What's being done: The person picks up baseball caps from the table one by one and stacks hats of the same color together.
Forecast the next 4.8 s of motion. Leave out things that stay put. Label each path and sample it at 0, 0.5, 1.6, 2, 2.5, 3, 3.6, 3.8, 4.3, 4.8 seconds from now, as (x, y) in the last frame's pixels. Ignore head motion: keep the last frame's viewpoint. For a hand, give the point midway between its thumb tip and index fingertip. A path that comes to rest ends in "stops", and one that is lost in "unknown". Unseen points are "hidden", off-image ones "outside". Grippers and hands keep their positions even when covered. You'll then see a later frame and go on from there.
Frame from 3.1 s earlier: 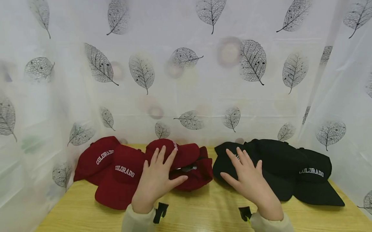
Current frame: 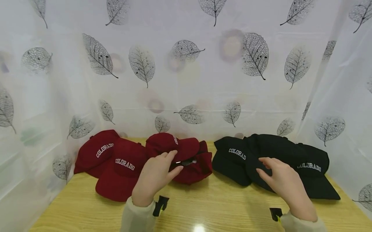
plain black baseball cap: (274, 152) (274, 152) (274, 152) (266, 156) (266, 156) (267, 153) (269, 147) (269, 144) (258, 135) (222, 135)
left hand: (178, 160) (179, 161) (178, 161) (178, 161) (179, 163) (183, 164) (188, 167) (189, 167) (193, 166) (187, 147)
right hand: (257, 167) (257, 168) (258, 176) (256, 178) (258, 177) (261, 167) (267, 156) (269, 154) (268, 150) (251, 160)

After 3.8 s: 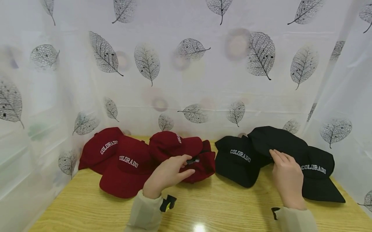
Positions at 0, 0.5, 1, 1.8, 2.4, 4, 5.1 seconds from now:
plain black baseball cap: (277, 145) (269, 136) (236, 134) (214, 144) (208, 150) (226, 167) (220, 170)
left hand: (193, 166) (196, 165) (191, 146) (184, 142) (190, 144) (204, 159) (195, 160)
right hand: (274, 155) (273, 151) (256, 160) (230, 175) (220, 180) (255, 154) (249, 176)

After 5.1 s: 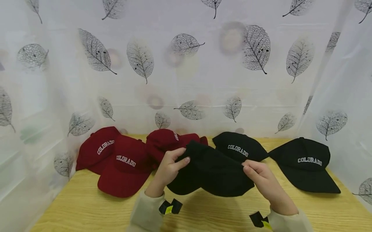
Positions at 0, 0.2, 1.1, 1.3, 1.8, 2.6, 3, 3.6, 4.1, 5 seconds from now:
plain black baseball cap: (214, 169) (214, 170) (218, 164) (226, 167) (239, 180) (243, 188) (247, 191) (251, 192) (250, 193) (246, 192)
left hand: (192, 158) (192, 158) (193, 150) (200, 153) (214, 166) (224, 181) (226, 183) (226, 186) (226, 185) (223, 184)
right hand: (245, 173) (243, 172) (260, 163) (262, 165) (265, 169) (268, 180) (272, 180) (278, 182) (275, 183) (269, 187)

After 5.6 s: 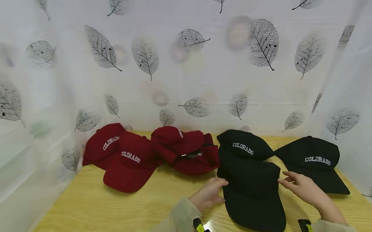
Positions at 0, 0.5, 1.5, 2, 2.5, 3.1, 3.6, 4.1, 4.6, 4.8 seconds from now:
black COLORADO baseball cap: (244, 147) (244, 147) (244, 147) (239, 146) (241, 140) (246, 123) (252, 118) (257, 144) (263, 165) (262, 167)
left hand: (227, 181) (227, 181) (226, 182) (228, 182) (228, 181) (227, 182) (227, 181) (226, 174) (227, 167) (229, 166)
right hand: (282, 176) (277, 151) unknown

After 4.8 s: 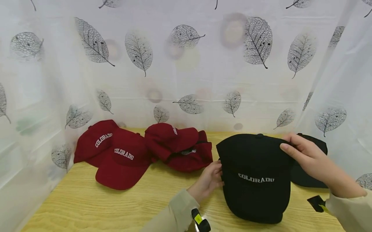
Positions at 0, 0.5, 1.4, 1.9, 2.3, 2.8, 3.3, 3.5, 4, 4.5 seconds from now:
black COLORADO baseball cap: (256, 175) (255, 179) (252, 182) (249, 182) (249, 183) (250, 184) (251, 182) (250, 183) (248, 180) (247, 180)
left hand: (222, 163) (222, 168) (221, 174) (221, 174) (225, 173) (242, 181) (240, 182) (238, 184) (237, 183) (233, 185)
right hand: (283, 149) (281, 152) (269, 152) (259, 154) (263, 154) (278, 169) (275, 166) (273, 162) (248, 172) (259, 166)

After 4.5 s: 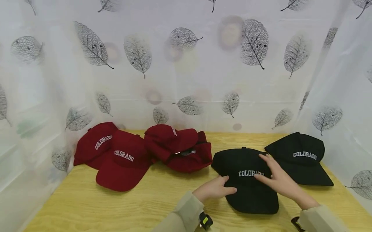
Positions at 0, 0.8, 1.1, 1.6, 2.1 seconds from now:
black COLORADO baseball cap: (246, 179) (245, 174) (245, 171) stops
right hand: (258, 165) (265, 176) (265, 172) (267, 172) (294, 161)

